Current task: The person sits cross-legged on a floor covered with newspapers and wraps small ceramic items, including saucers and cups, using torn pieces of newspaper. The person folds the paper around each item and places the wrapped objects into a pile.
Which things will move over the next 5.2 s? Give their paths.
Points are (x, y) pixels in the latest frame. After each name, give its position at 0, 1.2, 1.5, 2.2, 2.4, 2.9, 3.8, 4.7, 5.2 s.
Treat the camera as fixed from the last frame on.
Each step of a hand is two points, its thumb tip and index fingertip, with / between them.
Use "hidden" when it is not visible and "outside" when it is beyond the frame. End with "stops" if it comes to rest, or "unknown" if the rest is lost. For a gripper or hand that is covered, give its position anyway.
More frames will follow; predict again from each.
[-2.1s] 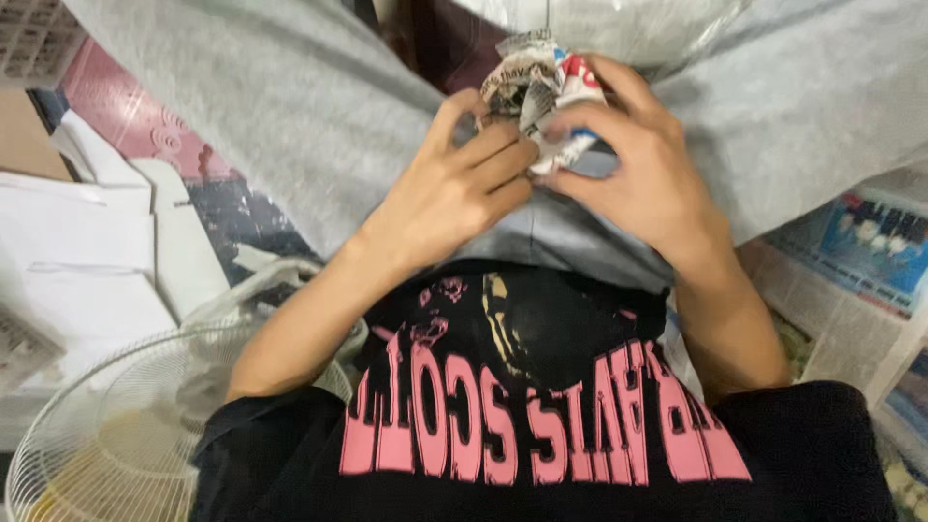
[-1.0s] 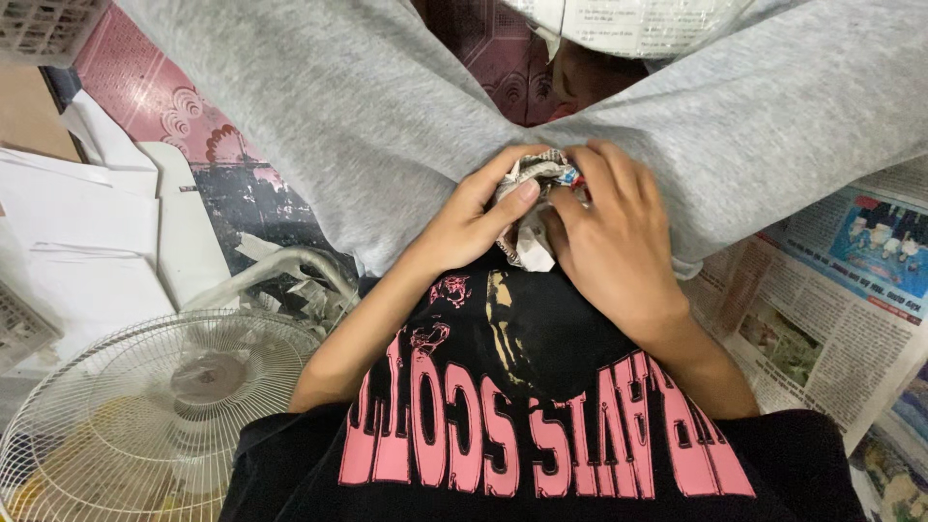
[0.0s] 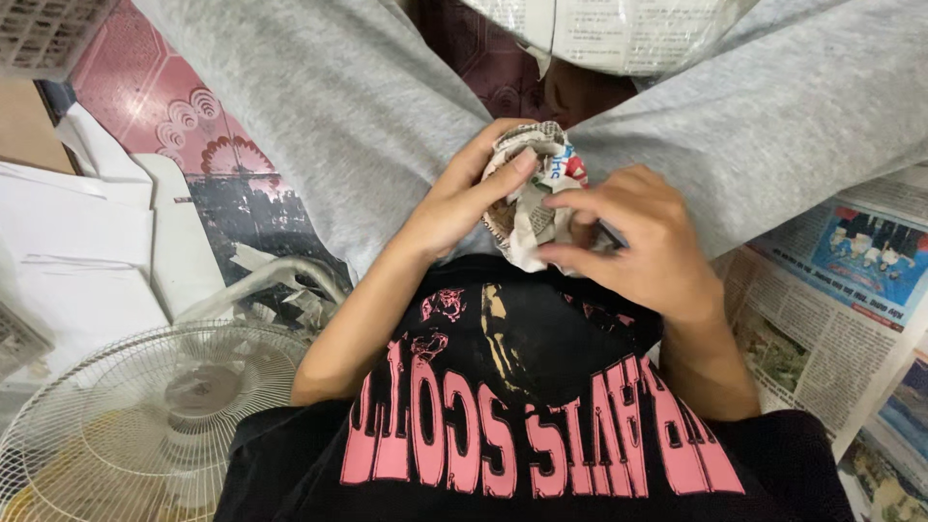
newspaper piece with red and blue print: (534, 191) (572, 183) (532, 183) (534, 232) (539, 230) (515, 187) (573, 187) (515, 227) (518, 202)
small white cup with teal interior: hidden (537, 190) (538, 194) (540, 210) (540, 214) (527, 199) (517, 177) (537, 154) (549, 60)
left hand: (526, 159)/(543, 134) (461, 107)/(543, 118) (454, 102)/(547, 114) (490, 133)/(530, 130) (498, 150)/(523, 146) (471, 115)/(519, 123) (461, 122)/(493, 104) (472, 106)/(515, 122) (444, 92)/(506, 97)
right hand: (546, 259)/(554, 206) (616, 169)/(630, 160) (537, 191)/(555, 171) (487, 171)/(476, 174) (466, 147)/(443, 150) (519, 200)/(536, 155) (427, 327)/(412, 249) (575, 132)/(580, 103) unknown

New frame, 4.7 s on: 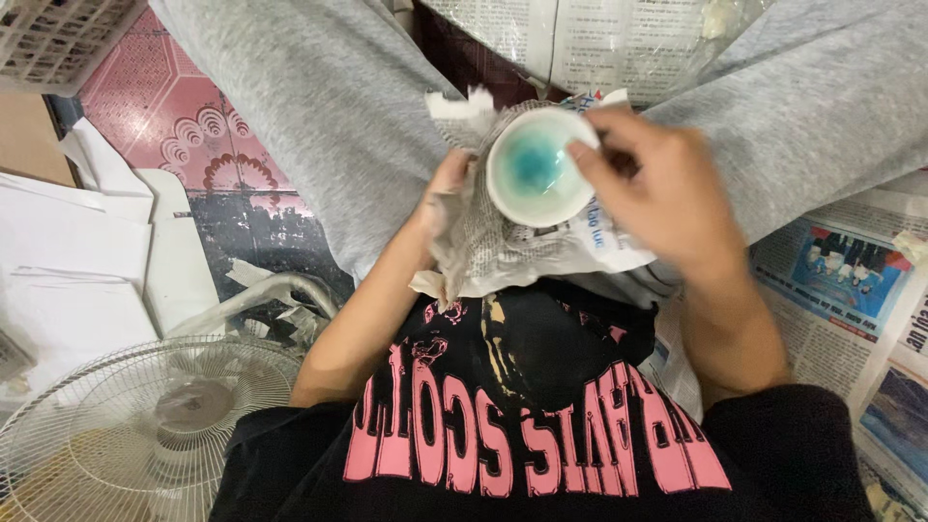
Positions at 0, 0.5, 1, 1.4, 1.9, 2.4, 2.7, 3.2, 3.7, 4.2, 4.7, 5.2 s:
newspaper piece with red and blue print: (515, 239) (518, 215) (526, 192) (526, 129) outside (573, 11) (583, 2) outside outside outside outside outside
small white cup with teal interior: (541, 167) (554, 82) outside outside hidden hidden hidden hidden hidden hidden hidden hidden
left hand: (477, 125)/(516, 142) (453, 111)/(508, 118) (534, 125)/(504, 97) outside outside outside (501, 27)/outside outside outside outside outside outside

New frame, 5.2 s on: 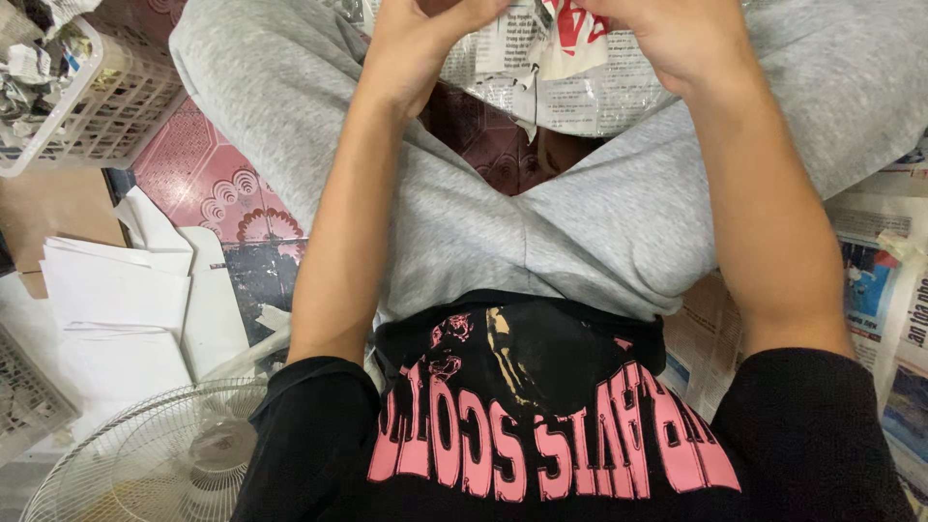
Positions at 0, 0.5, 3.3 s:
newspaper piece with red and blue print: (544, 36) (538, 42) (522, 20)
left hand: (499, 2)/outside (511, 3)/outside (503, 6)/(521, 21)
right hand: outside (576, 4)/outside outside

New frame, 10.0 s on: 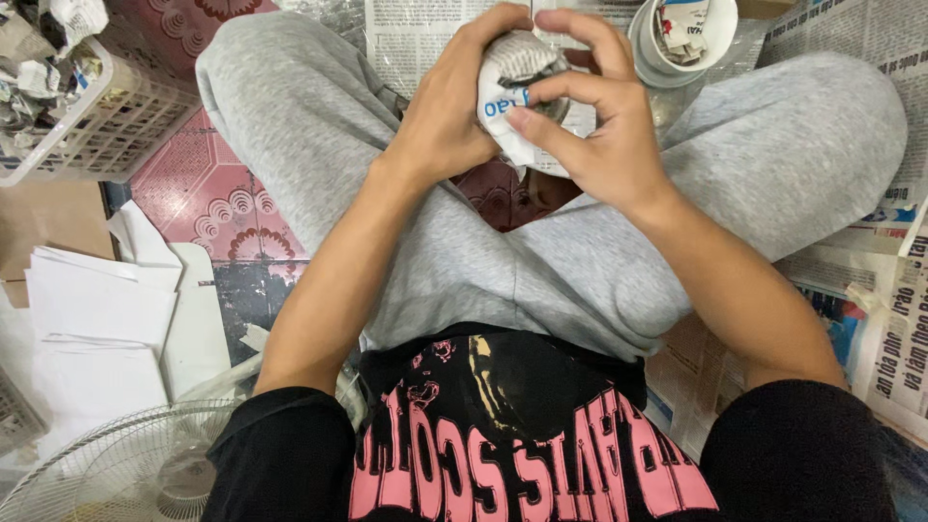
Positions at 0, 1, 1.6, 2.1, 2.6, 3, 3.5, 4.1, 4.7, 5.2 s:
newspaper piece with blue headline: (519, 90) (516, 93) (514, 87) (509, 77) (509, 84) (475, 88) (468, 89) (540, 66) (554, 47) (534, 59)
left hand: (528, 118)/(515, 22) (526, 113)/(510, 26) (535, 111)/(501, 31) (522, 114)/(488, 21) (530, 121)/(478, 17) (526, 104)/(475, 15) (517, 128)/(478, 10) (518, 112)/(514, 27) (482, 95)/(489, 13) (425, 3)/(440, 2)
right hand: (514, 127)/(526, 108) (543, 98)/(558, 68) (557, 69)/(572, 70) (536, 113)/(573, 37) (500, 184)/(524, 108) (477, 189)/(483, 155) (492, 180)/(501, 126) (554, 102)/(563, 107) (609, 29)/(579, 43) (595, 68)/(577, 72)

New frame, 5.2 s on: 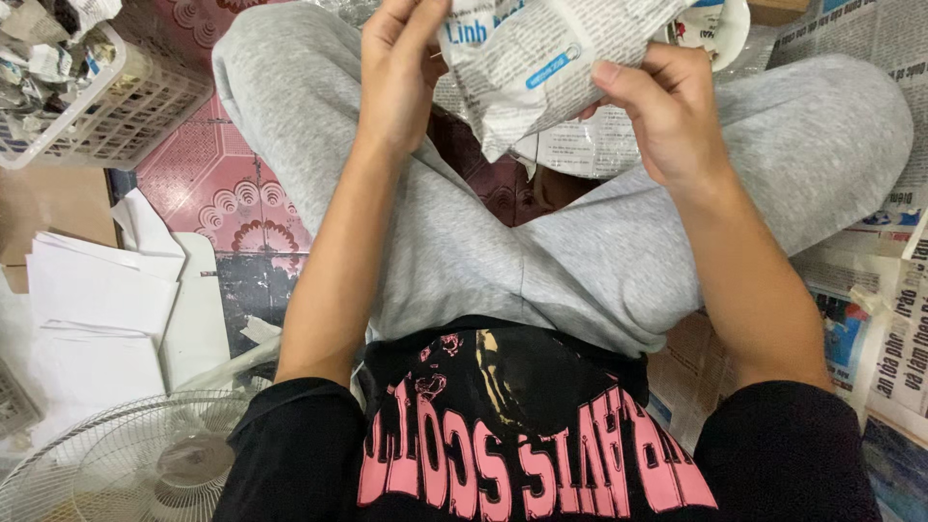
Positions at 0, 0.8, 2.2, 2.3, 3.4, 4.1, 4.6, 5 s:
newspaper piece with blue headline: (544, 61) (627, 60) (495, 130) (493, 129) (476, 74) (444, 47) (539, 60) (545, 94)
cream cup with blue logo: hidden (565, 52) (509, 66) (511, 60) (611, 51) (627, 42) hidden hidden
left hand: (436, 4)/(451, 3) outside/(427, 53) (500, 22)/(533, 52) (503, 20)/(534, 54) (448, 56)/(403, 1) (402, 49)/outside (473, 46)/outside (502, 71)/(508, 31)
right hand: (604, 71)/(586, 75) (555, 111)/(572, 87) (527, 97)/(534, 45) (536, 85)/(539, 41) (643, 51)/(648, 41) (608, 46)/outside (570, 68)/(571, 43) (591, 35)/outside

